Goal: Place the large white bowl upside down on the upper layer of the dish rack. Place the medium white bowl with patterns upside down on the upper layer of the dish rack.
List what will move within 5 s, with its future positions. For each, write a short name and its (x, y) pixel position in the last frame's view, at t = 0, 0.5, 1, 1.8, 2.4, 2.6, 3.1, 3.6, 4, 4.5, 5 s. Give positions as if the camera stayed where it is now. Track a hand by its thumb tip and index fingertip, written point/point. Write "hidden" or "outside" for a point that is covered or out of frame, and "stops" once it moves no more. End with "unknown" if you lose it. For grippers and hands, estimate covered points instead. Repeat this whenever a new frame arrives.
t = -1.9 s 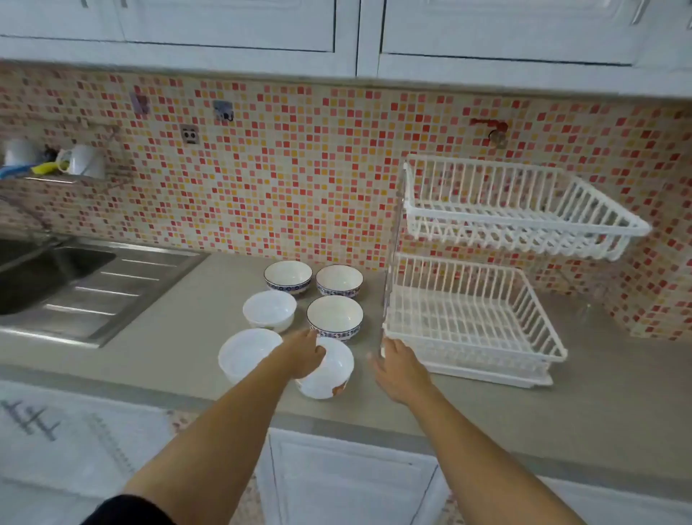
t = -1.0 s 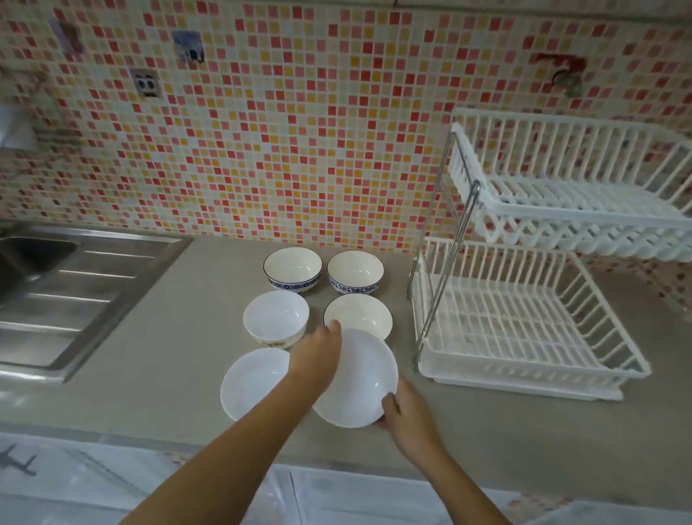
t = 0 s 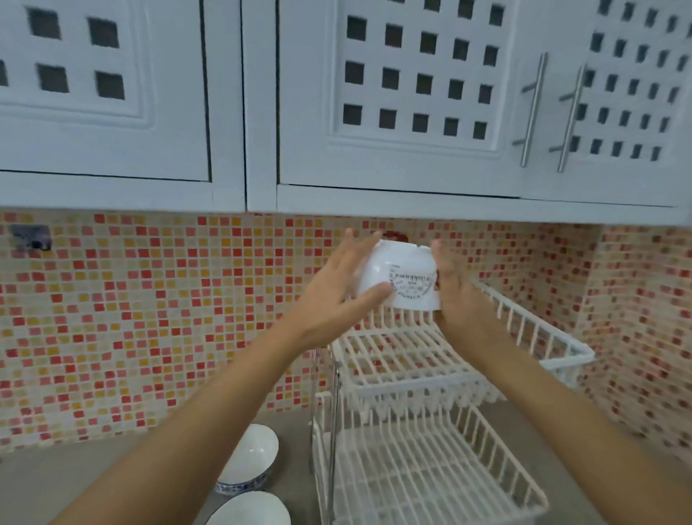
large white bowl with round lettering print: (402, 275) (403, 311) (392, 332) (378, 347) stops
large white bowl with bear print: outside outside outside outside outside outside (109, 486) (329, 271) (402, 285) (393, 325) (394, 328)
left hand: (395, 284)/(383, 234) (405, 324)/(389, 288) (396, 353)/(373, 305) (271, 290)/(249, 272) outside outside (41, 493)/(31, 470) (305, 291)/(304, 252) (399, 312)/(394, 251) (384, 343)/(386, 307) (376, 332)/(385, 304)
right hand: (434, 302)/(429, 243) (411, 335)/(400, 285) (405, 358)/(390, 301) (289, 294)/(293, 258) outside outside (159, 464)/(165, 425) (372, 304)/(365, 249) (421, 298)/(415, 252) (414, 347)/(395, 299) (411, 354)/(397, 305)

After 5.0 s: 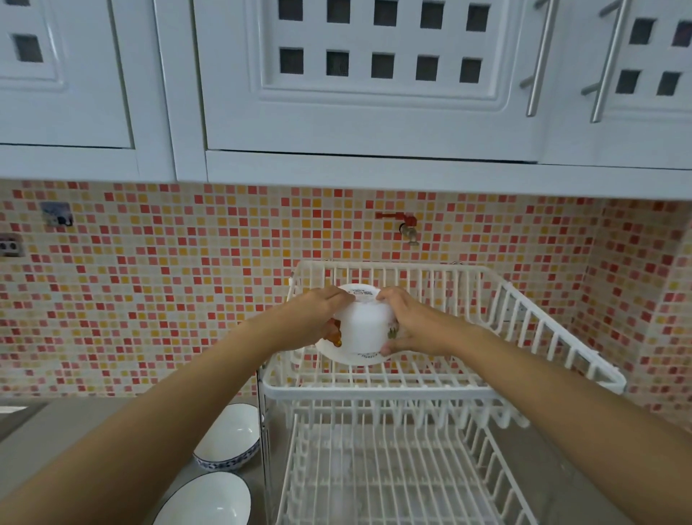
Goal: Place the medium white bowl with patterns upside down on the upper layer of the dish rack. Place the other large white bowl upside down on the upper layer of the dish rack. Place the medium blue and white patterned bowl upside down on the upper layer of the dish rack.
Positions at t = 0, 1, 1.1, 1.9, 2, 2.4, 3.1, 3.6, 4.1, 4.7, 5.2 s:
large white bowl with bear print: (363, 322) (334, 318) stops
medium white bowl with cartoon patterns: outside outside outside (76, 506) (63, 470) (115, 299) (320, 275) (369, 312) (367, 325) (357, 327) (357, 327)
left hand: (337, 325)/(355, 293) (99, 339)/(100, 324) (74, 378)/(75, 366) outside/(13, 501) (3, 472)/(7, 449) (37, 294)/(32, 264) (279, 259)/(302, 246) (366, 353)/(357, 276) (370, 363)/(355, 278) (298, 262)/(290, 230) (125, 286)/(128, 267)
right hand: (377, 353)/(373, 295) (138, 340)/(158, 310) (127, 386)/(151, 359) (118, 480)/(122, 466) (107, 445)/(119, 426) (159, 286)/(175, 279) (347, 305)/(336, 226) (380, 365)/(385, 265) (378, 377)/(381, 277) (354, 290)/(374, 241) (154, 303)/(197, 271)

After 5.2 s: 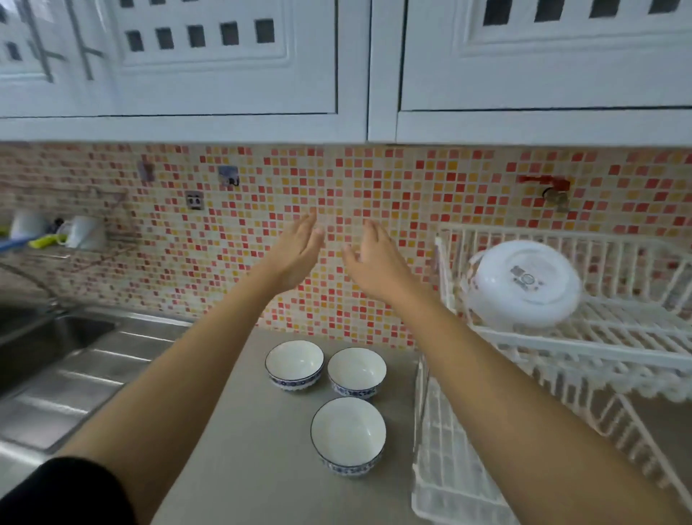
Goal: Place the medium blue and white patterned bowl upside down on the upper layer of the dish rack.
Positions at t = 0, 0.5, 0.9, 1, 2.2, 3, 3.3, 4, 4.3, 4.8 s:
blue and white floral bowl: (348, 435) (348, 435) (344, 435) (338, 428) (507, 208) outside (688, 284) (648, 309) (655, 309) (624, 307)
left hand: (322, 233)/(314, 218) (311, 393)/(303, 389) (307, 443)/(311, 431) (300, 434)/(306, 417) (472, 186)/(469, 138) outside (660, 323)/(667, 256) (609, 340)/(627, 282) (616, 326)/(628, 284) (536, 206)/(510, 189)
right hand: (343, 248)/(368, 224) (355, 411)/(386, 406) (362, 464)/(388, 432) (357, 452)/(379, 418) (586, 212)/(588, 159) outside outside/(681, 253) (688, 338)/(641, 271) outside/(647, 269) (584, 217)/(573, 184)

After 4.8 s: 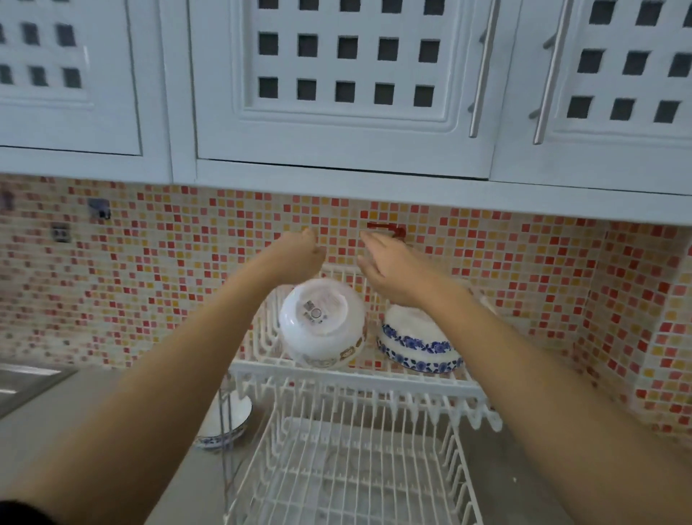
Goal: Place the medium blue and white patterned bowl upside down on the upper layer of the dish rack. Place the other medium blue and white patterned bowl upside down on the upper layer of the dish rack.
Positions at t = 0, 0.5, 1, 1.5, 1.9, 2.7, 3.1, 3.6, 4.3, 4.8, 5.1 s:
blue and white bowl with geometric band: (158, 414) (158, 414) (158, 414) (159, 414) (140, 388) (138, 266) (323, 223) (443, 259) (440, 311) (433, 321) (433, 324)
left hand: (317, 247)/(309, 232) (139, 272)/(130, 260) (94, 363)/(88, 362) (120, 418)/(115, 425) (83, 396)/(96, 395) (55, 222)/(53, 238) (261, 236)/(282, 167) (430, 292)/(434, 228) (437, 351)/(432, 287) (426, 364)/(423, 304) (423, 366)/(422, 305)
right hand: (350, 257)/(353, 229) (163, 277)/(185, 253) (126, 386)/(155, 388) (149, 424)/(164, 434) (132, 401)/(152, 403) (177, 267)/(192, 241) (372, 222)/(379, 193) (493, 261)/(495, 232) (443, 326)/(451, 278) (437, 339)/(446, 298) (437, 344)/(446, 303)

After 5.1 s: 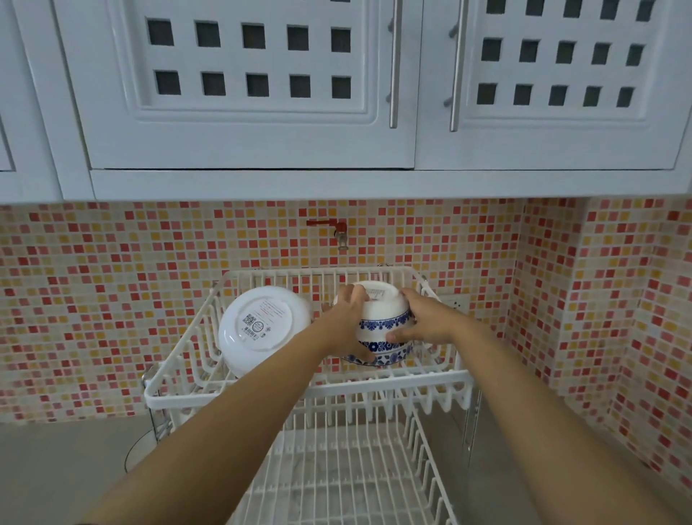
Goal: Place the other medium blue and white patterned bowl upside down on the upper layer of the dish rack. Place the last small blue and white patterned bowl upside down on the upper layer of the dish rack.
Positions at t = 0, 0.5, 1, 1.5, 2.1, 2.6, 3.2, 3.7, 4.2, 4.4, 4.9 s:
blue and white bowl with geometric band: (379, 315) (382, 315) (367, 322) (367, 322) (367, 322) (367, 322) (367, 322) (367, 322) (367, 322) (367, 322) hidden
small blue and white floral bowl: (142, 452) (142, 452) (142, 452) (142, 452) (149, 449) (158, 441) (25, 354) (43, 256) (371, 269) (390, 285) (388, 311)
left hand: (373, 360)/(366, 299) (368, 342)/(365, 277) (172, 239)/(167, 228) outside (118, 445)/(111, 452) (123, 459)/(127, 456) outside/(16, 321) outside/(5, 216) (343, 283)/(348, 210) (371, 307)/(374, 242) (390, 346)/(368, 283)
right hand: (384, 336)/(389, 294) (384, 330)/(392, 292) (204, 283)/(229, 249) (46, 357)/(95, 326) (165, 447)/(197, 437) (173, 464)/(184, 455) (64, 350)/(77, 315) (170, 284)/(144, 239) (406, 264)/(401, 215) (418, 274)/(413, 226) (403, 365)/(400, 259)

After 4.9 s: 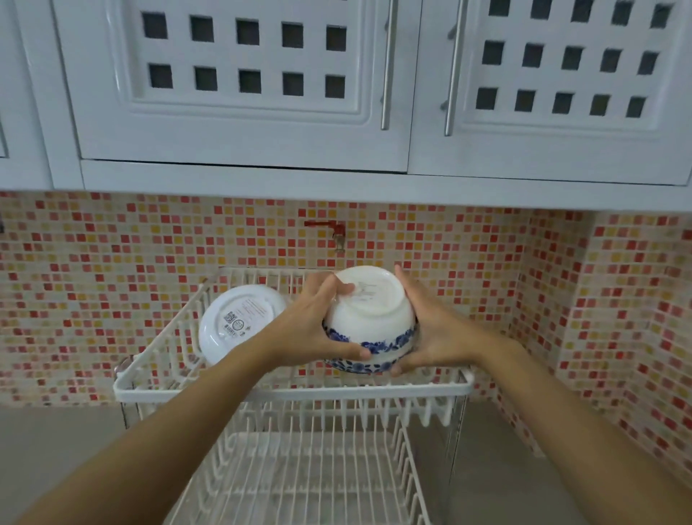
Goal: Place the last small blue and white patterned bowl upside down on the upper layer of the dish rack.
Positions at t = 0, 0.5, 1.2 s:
small blue and white floral bowl: (370, 318) (368, 333) (369, 331)
left hand: (370, 355)/(354, 288) (364, 384)/(368, 299) (365, 380)/(358, 285)
right hand: (383, 376)/(388, 265) (383, 381)/(382, 278) (385, 380)/(387, 277)

